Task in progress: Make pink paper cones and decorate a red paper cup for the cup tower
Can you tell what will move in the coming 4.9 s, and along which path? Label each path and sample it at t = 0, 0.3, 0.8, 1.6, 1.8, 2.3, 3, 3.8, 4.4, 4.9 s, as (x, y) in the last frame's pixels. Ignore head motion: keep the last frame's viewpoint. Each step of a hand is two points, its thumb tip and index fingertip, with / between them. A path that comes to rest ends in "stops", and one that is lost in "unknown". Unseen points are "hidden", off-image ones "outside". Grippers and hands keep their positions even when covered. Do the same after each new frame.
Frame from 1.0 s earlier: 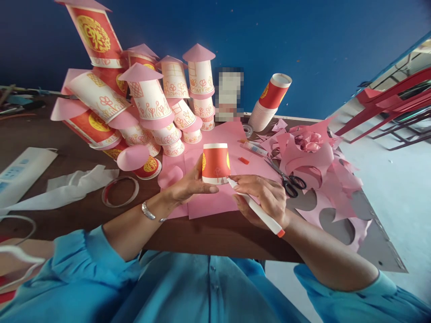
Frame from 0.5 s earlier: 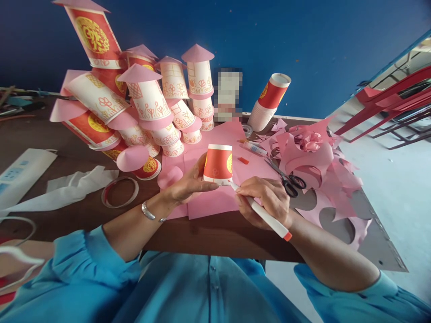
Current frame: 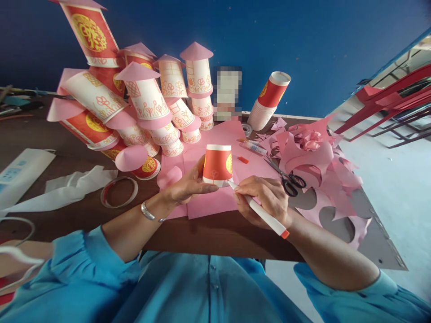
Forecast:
right hand: (237, 190)/(237, 195) (236, 189)/(236, 196) (237, 193)/(238, 201) (235, 192)/(236, 198) (236, 190)/(236, 196) (237, 189)/(237, 197) (237, 191)/(237, 198) (236, 196)/(237, 205) (238, 193)/(238, 200) (238, 193)/(238, 200)

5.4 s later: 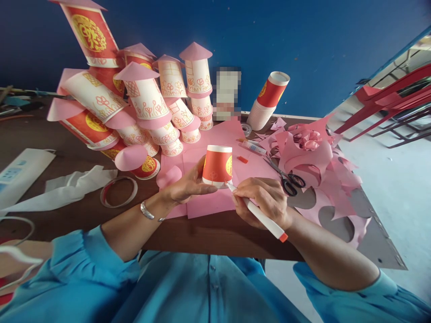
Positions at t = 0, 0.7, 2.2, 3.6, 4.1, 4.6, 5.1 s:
white marker with red end: (259, 214) (258, 214) (257, 212) (258, 211) (257, 214) (263, 189) (258, 194)
left hand: (221, 190)/(225, 158) (221, 191)/(225, 158) (221, 191)/(225, 156) (220, 191)/(226, 160) (220, 190)/(225, 158) (216, 183)/(219, 150) (218, 182)/(223, 148)
right hand: (236, 192)/(236, 200) (236, 192)/(237, 201) (235, 191)/(236, 198) (238, 189)/(237, 197) (236, 191)/(236, 199) (242, 178)/(245, 173) (237, 183)/(239, 176)

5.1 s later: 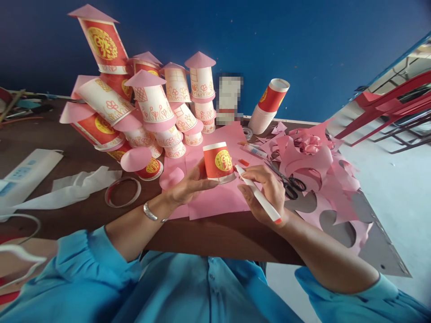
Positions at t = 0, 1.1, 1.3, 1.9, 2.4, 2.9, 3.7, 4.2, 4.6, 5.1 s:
red paper cup with gold emblem: (218, 161) (220, 166) (220, 165) (220, 166) (220, 166) (221, 167) stops
white marker with red end: (259, 196) (257, 214) stops
left hand: (221, 184)/(226, 151) (223, 188)/(223, 157) (223, 189)/(224, 158) (224, 189)/(224, 158) (224, 189)/(224, 160) (224, 190)/(225, 160) (224, 191)/(226, 160) stops
right hand: (239, 184)/(242, 178) (236, 193)/(234, 197) stops

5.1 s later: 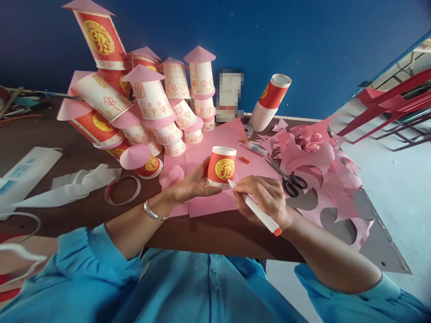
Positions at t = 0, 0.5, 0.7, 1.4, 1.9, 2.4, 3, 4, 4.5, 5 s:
right hand: (235, 189)/(236, 194) (236, 187)/(237, 193) (238, 187)/(238, 193) (238, 188)/(238, 194) (235, 189)/(236, 196) (240, 190)/(240, 190) (233, 188)/(234, 183) (234, 189)/(235, 192) stops

